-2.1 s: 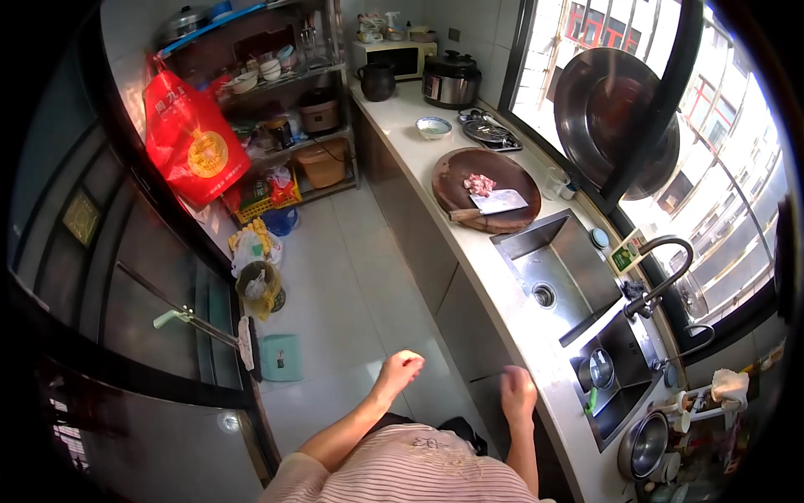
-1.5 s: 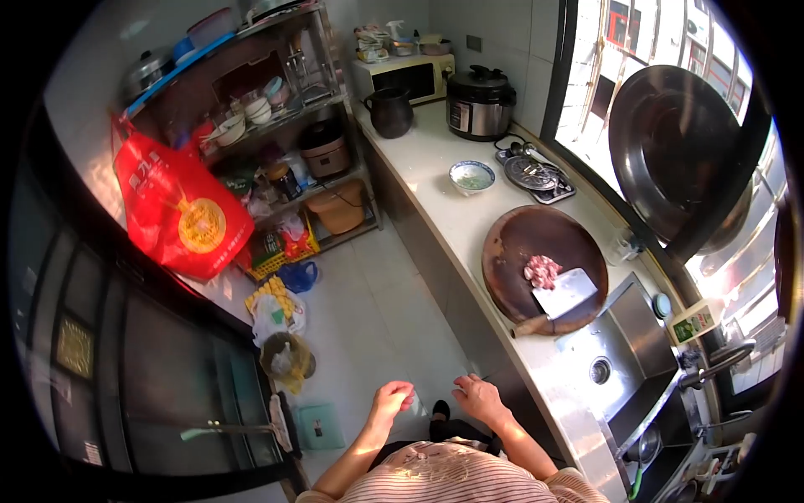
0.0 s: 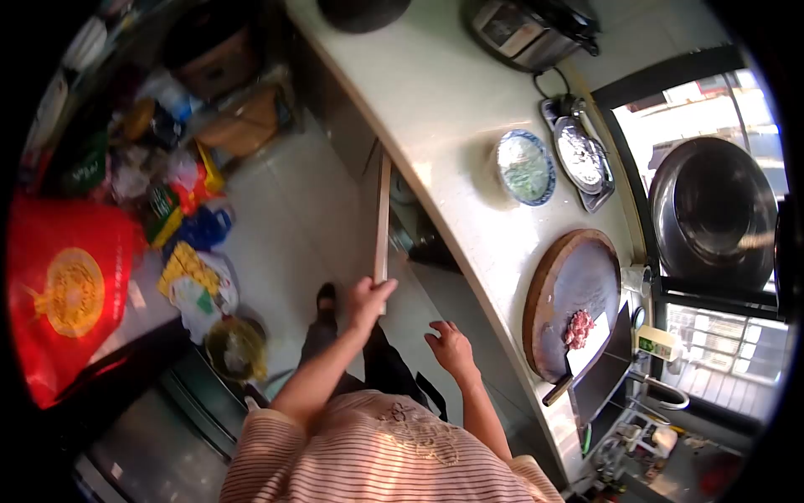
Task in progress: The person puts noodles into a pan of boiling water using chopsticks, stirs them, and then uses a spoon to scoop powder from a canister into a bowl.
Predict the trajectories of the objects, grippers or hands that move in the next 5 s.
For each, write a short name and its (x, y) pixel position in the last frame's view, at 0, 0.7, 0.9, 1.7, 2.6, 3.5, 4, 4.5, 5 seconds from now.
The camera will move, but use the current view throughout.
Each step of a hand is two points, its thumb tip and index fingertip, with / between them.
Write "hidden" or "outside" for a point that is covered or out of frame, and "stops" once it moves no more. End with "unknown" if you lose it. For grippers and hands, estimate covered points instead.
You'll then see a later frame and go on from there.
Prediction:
grey-brown cabinet door: (376, 220) (323, 183) (325, 184) (328, 200) stops
grey-brown cabinet door: (459, 302) (446, 315) (415, 310) (430, 352) stops
left hand: (393, 282)/(384, 291) (268, 219)/(252, 216) (271, 220)/(255, 216) (361, 251)/(360, 239) (429, 283)/(424, 272) (435, 268)/(426, 259) (381, 288)/(375, 277) (389, 285)/(379, 263) (394, 282)/(383, 257)
right hand: (429, 337)/(433, 326) (452, 283)/(459, 285) (416, 299)/(423, 308) (490, 275)/(487, 277) (464, 355)/(463, 353) (466, 348)/(469, 345) (478, 316)/(483, 313) (487, 303)/(495, 300) (457, 294)/(466, 283)

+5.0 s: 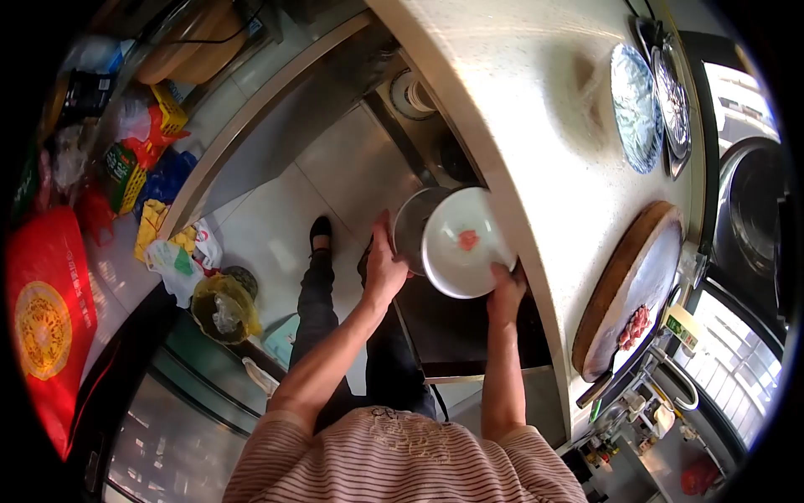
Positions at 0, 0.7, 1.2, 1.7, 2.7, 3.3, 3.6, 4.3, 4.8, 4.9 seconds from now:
grey-brown cabinet door: (283, 126) (283, 126) (283, 126) (283, 126) (283, 126) (283, 126) (283, 126) (343, 179) hidden hidden
plain white bowl: (413, 229) (341, 226) (345, 223) (426, 192) hidden hidden hidden hidden hidden hidden
white bowl with red flower: (467, 241) (395, 237) (399, 238) (466, 225) hidden hidden hidden hidden hidden hidden
pale bowl with blue medallion: hidden hidden hidden hidden hidden hidden (463, 290) (500, 344) (571, 282) (583, 269)
left hand: (406, 249)/(388, 210) (356, 241)/(339, 210) (362, 237)/(346, 205) (432, 209)/(434, 172) (446, 211)/(447, 193) (454, 211)/(454, 196) (456, 214)/(456, 201) (298, 203)/(288, 200) (588, 244)/(585, 204) (654, 190)/(646, 158)
right hand: (495, 264)/(507, 247) (513, 222)/(489, 217) (552, 213)/(544, 212) (547, 272)/(539, 269) (523, 303)/(515, 302) (511, 305)/(505, 303) (502, 315)/(503, 303) (519, 418)/(540, 383) (583, 366)/(598, 332) (598, 351)/(611, 319)

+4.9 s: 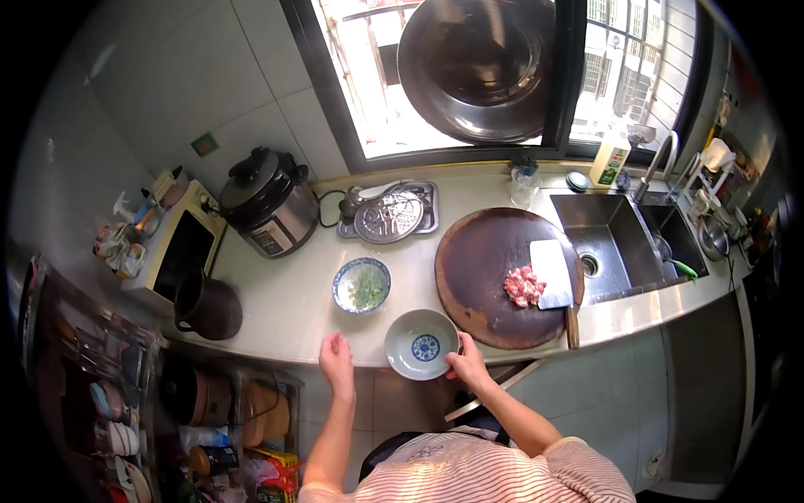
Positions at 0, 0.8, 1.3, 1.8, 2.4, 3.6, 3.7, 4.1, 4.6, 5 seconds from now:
pale bowl with blue medallion: (422, 345) (422, 343) (416, 332) (409, 323) (409, 329) (409, 329) (409, 329) (409, 329) hidden hidden
steel ladle with black handle: (354, 196) (350, 197) (325, 199) (286, 225) (282, 282) (294, 482) outside outside hidden hidden
left hand: (344, 339)/(342, 333) (343, 207)/(337, 210) (307, 198)/(305, 197) (261, 232)/(259, 232) (249, 293)/(243, 290) outside outside outside unknown
right hand: (448, 357)/(453, 336) (446, 334)/(448, 331) (437, 315)/(443, 309) (429, 301)/(430, 292) (331, 289)/(317, 266) (334, 484)/(330, 488) outside outside unknown

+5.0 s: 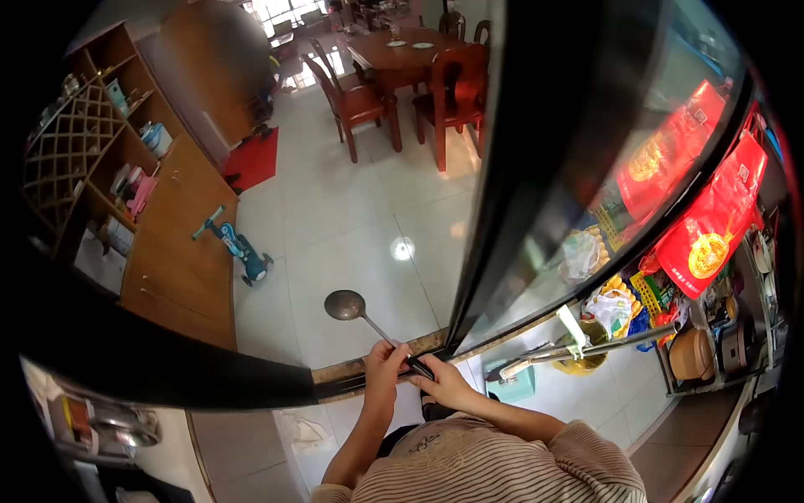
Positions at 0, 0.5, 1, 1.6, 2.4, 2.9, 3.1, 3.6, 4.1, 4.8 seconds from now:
steel ladle with black handle: (373, 327) (341, 187) (413, 132) (485, 82) (590, 64) (651, 71) (667, 87) (675, 109) (669, 114) hidden
left hand: (402, 347)/(401, 350) (353, 207)/(355, 206) (406, 140)/(409, 142) (485, 87)/(488, 89) (589, 69)/(590, 72) (653, 83)/(655, 84) (666, 97)/(666, 99) (673, 123)/(671, 127) (666, 109)/(666, 111) (519, 3)/(526, 1)
right hand: (413, 379)/(417, 366) (347, 226)/(358, 230) (400, 161)/(408, 162) (478, 98)/(484, 98) (591, 74)/(599, 73) (649, 68)/(651, 71) (664, 83)/(666, 87) (670, 104)/(674, 109) (604, 92)/(607, 96) (450, 100)/(449, 105)

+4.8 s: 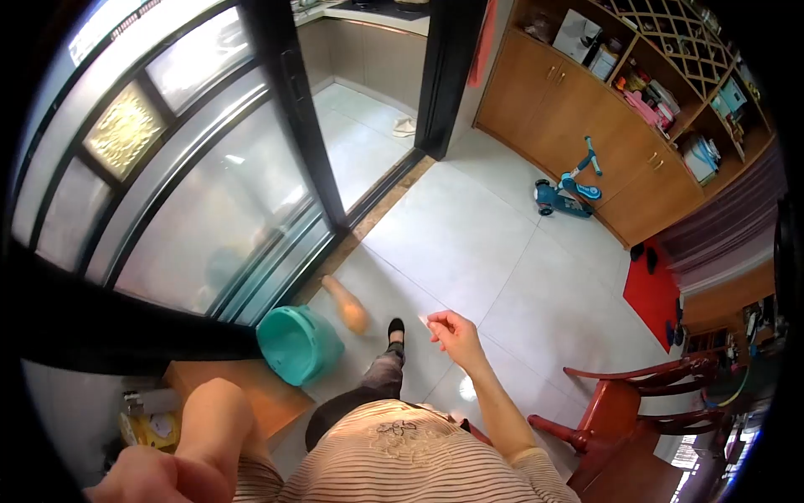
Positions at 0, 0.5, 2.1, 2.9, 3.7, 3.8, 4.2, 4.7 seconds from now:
pair of dark chopsticks: hidden hidden (304, 14) (304, 14) (304, 14) (304, 14) (305, 12) outside
left hand: (117, 434)/(91, 448) outside (309, 23)/(307, 25) unknown
right hand: (433, 324)/(430, 319) (516, 281)/(515, 282) outside unknown

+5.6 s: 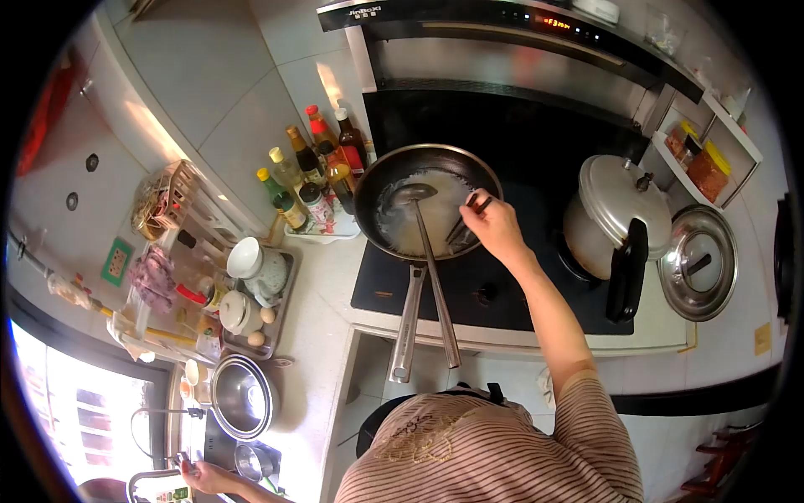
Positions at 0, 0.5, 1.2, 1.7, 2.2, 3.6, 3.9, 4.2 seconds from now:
long all-steel cooking ladle: (431, 264) (431, 264) (377, 266) (363, 285) (374, 284) (377, 277) (376, 285) (364, 281)
pair of dark chopsticks: (465, 220) (454, 198) (494, 158) (435, 187) (465, 199) (453, 193) (446, 195) (443, 191)
left hand: (193, 461)/(179, 457) (438, 379)/(422, 337) (374, 356)/(371, 320) (348, 386)/(347, 346) (358, 370)/(357, 332) (368, 365)/(363, 327) (361, 375)/(356, 337) (347, 390)/(339, 349)
right hand: (467, 208)/(473, 207) (452, 186)/(458, 187) (490, 153)/(495, 153) (439, 175)/(443, 177) (469, 177)/(475, 180) (459, 172)/(466, 174) (448, 173)/(460, 180) (442, 174)/(450, 175)

